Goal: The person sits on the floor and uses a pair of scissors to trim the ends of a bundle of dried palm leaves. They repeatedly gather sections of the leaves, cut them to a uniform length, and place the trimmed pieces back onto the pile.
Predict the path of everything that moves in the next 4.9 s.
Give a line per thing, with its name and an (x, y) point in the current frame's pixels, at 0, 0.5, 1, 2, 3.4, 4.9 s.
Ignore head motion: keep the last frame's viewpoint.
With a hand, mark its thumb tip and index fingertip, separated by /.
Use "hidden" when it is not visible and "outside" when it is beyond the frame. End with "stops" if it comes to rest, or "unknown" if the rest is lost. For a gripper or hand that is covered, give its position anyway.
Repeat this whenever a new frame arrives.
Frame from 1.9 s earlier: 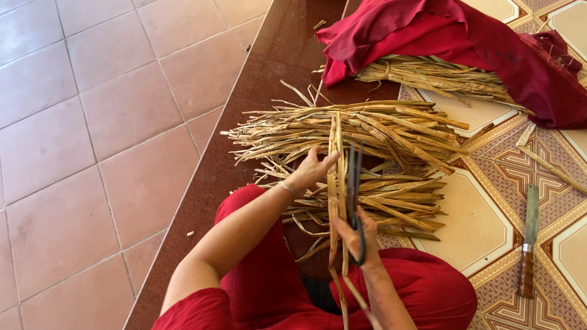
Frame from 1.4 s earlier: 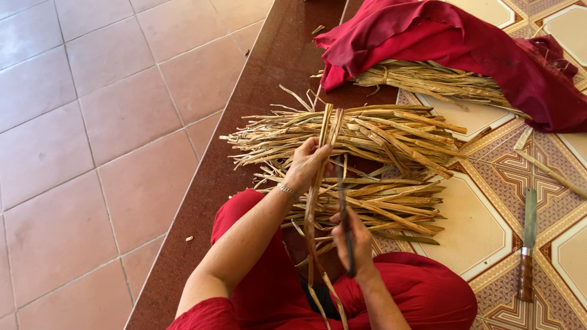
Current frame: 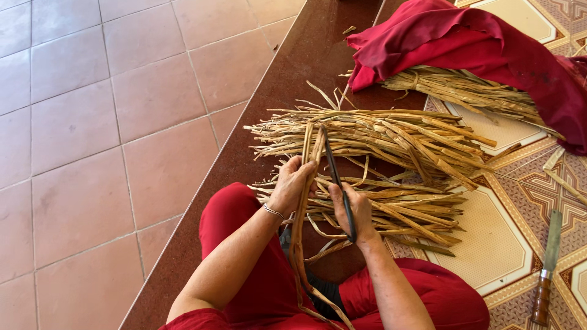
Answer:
black metal scissors: (340, 186) (339, 194) (380, 205) (348, 200) (402, 233) (376, 212)
small bunch of dried palm leaves: (303, 197) (283, 189) (325, 169) (307, 181) (367, 156) (336, 191)
left hand: (313, 161)/(314, 165) (292, 155)/(289, 152) (335, 127)/(330, 133) (319, 160)/(324, 161) (374, 171)/(380, 163) (352, 186)/(355, 185)
right hand: (335, 189)/(334, 199) (344, 190)/(328, 195) (384, 204)/(366, 202) (340, 203)/(342, 192) (410, 227)/(387, 233) (377, 218)/(366, 204)

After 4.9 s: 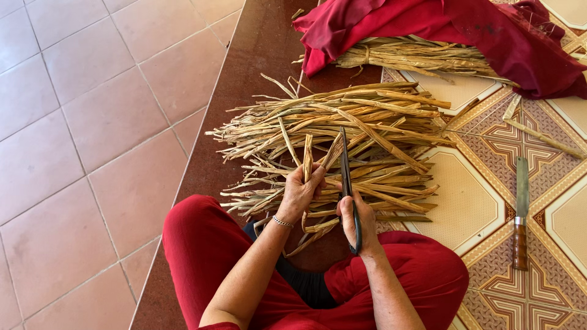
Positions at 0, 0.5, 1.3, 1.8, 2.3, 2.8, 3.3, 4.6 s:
black metal scissors: (348, 191) (346, 191) (355, 182) (349, 189) (326, 194) (328, 190) (419, 207) (358, 192)
small bunch of dried palm leaves: (307, 179) (304, 178) (237, 159) (127, 136) (128, 151) (117, 152) (300, 157) (315, 167)
left hand: (322, 170)/(325, 169) (318, 169)/(322, 169) (239, 136)/(246, 129) (109, 104)/(131, 99) (77, 122)/(108, 113) (89, 124)/(108, 120) (336, 152)/(343, 146) (342, 161)/(342, 159)
right hand: (348, 196)/(338, 185) (343, 195)/(339, 187) (356, 184)/(343, 183) (353, 187)/(339, 191) (336, 191)/(314, 196) (333, 190)/(316, 198) (439, 209)/(405, 197) (358, 199)/(349, 184)

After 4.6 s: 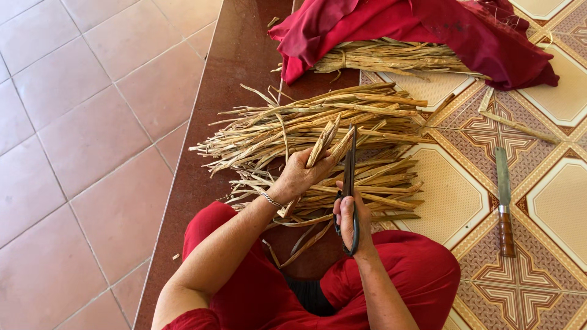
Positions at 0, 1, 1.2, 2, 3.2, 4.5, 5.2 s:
black metal scissors: (349, 191) (348, 188) (347, 188) (382, 196) (356, 193) (404, 194) (370, 193)
small bunch of dried palm leaves: (305, 170) (305, 169) (303, 170) (313, 157) (311, 168) (322, 188) (314, 179)
left hand: (330, 161)/(330, 160) (326, 161)/(329, 161) (327, 161)/(329, 163) (336, 151)/(329, 142) (338, 161)/(338, 159) (350, 191)/(338, 182) (340, 182)/(338, 167)
right hand: (348, 197)/(339, 183) (347, 193)/(335, 194) (345, 195)/(337, 188) (390, 194)/(368, 195) (357, 197)/(344, 192) (414, 194)/(391, 187) (373, 192)/(359, 190)

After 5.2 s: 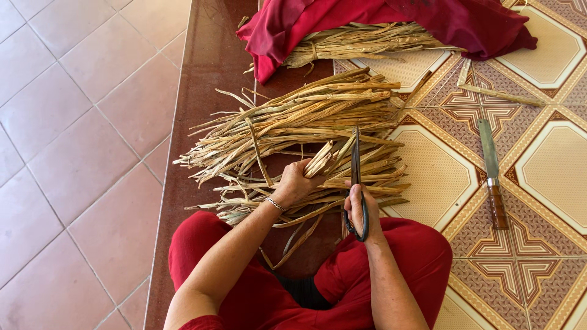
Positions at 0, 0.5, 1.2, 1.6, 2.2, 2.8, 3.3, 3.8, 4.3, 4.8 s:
black metal scissors: (356, 185) (352, 185) (337, 190) (397, 187) (407, 188) (360, 187) (353, 189) (388, 186) (379, 185) (378, 186)
small bunch of dried palm leaves: (298, 179) (301, 177) (302, 172) (305, 164) (341, 149) (310, 173) (310, 174) (320, 155) (320, 148) (319, 150)
left hand: (324, 178)/(321, 164) (324, 171)/(321, 167) (323, 165)/(323, 166) (327, 157)/(322, 148) (365, 148)/(365, 142) (333, 162)/(333, 162) (336, 167)/(333, 172) (344, 144)/(339, 133) (339, 143)/(339, 134) (332, 151)/(333, 145)
right hand: (357, 185)/(345, 184) (347, 188)/(341, 188) (337, 192)/(327, 194) (404, 186)/(378, 182) (421, 186)/(392, 181) (362, 190)/(349, 183) (348, 193)/(345, 192) (400, 182)/(372, 182) (388, 181)/(365, 184) (386, 184)/(363, 186)

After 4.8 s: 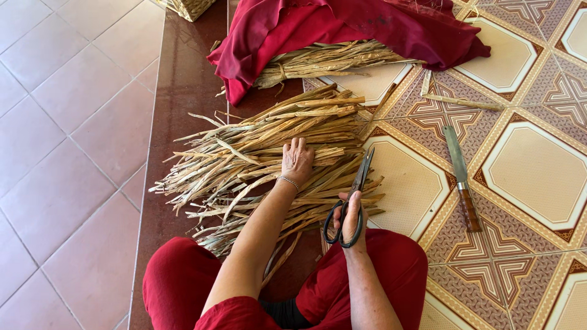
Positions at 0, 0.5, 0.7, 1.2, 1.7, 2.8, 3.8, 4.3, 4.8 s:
black metal scissors: (353, 196) (349, 194) (350, 194) (335, 197) (328, 200) (305, 211) (312, 210) stops
small bunch of dried palm leaves: (295, 163) (282, 181) (281, 187) (293, 184) (289, 182) (224, 141) (251, 170) (264, 173) (263, 173)
left hand: (308, 163)/(309, 157) (306, 173)/(297, 171) (303, 181)/(297, 177) (317, 177)/(308, 165) (310, 178)/(307, 173) (252, 129)/(248, 127) (278, 162)/(274, 164) (285, 164)/(283, 157) (283, 167)/(280, 162)
right hand: (359, 194)/(339, 196) (352, 193)/(338, 192) (350, 194)/(338, 192) (331, 204)/(327, 196) (326, 207)/(319, 196) (295, 212)/(308, 219) (313, 199)/(302, 217) (317, 198)/(300, 214) (311, 196)/(301, 211)

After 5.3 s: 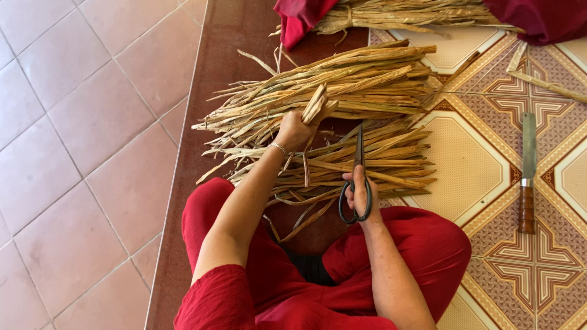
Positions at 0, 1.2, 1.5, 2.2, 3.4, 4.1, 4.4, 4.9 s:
black metal scissors: (358, 176) (362, 172) (370, 162) (331, 186) (314, 185) (289, 169) (280, 159) (296, 176)
small bunch of dried palm leaves: (298, 128) (294, 132) (298, 161) (109, 132) (93, 80) (179, 56) (184, 50) (187, 55)
left hand: (318, 126)/(313, 124) (317, 128)/(319, 121) (328, 167)/(333, 149) (109, 97)/(102, 92) (31, 30)/(47, 41) (123, 0)/(137, 11) outside outside
right hand: (361, 168)/(344, 179) (337, 183)/(340, 174) (355, 167)/(347, 164) (342, 176)/(319, 188) (309, 192)/(308, 185) (277, 182)/(293, 161) (267, 171)/(285, 162) (289, 185)/(303, 185)

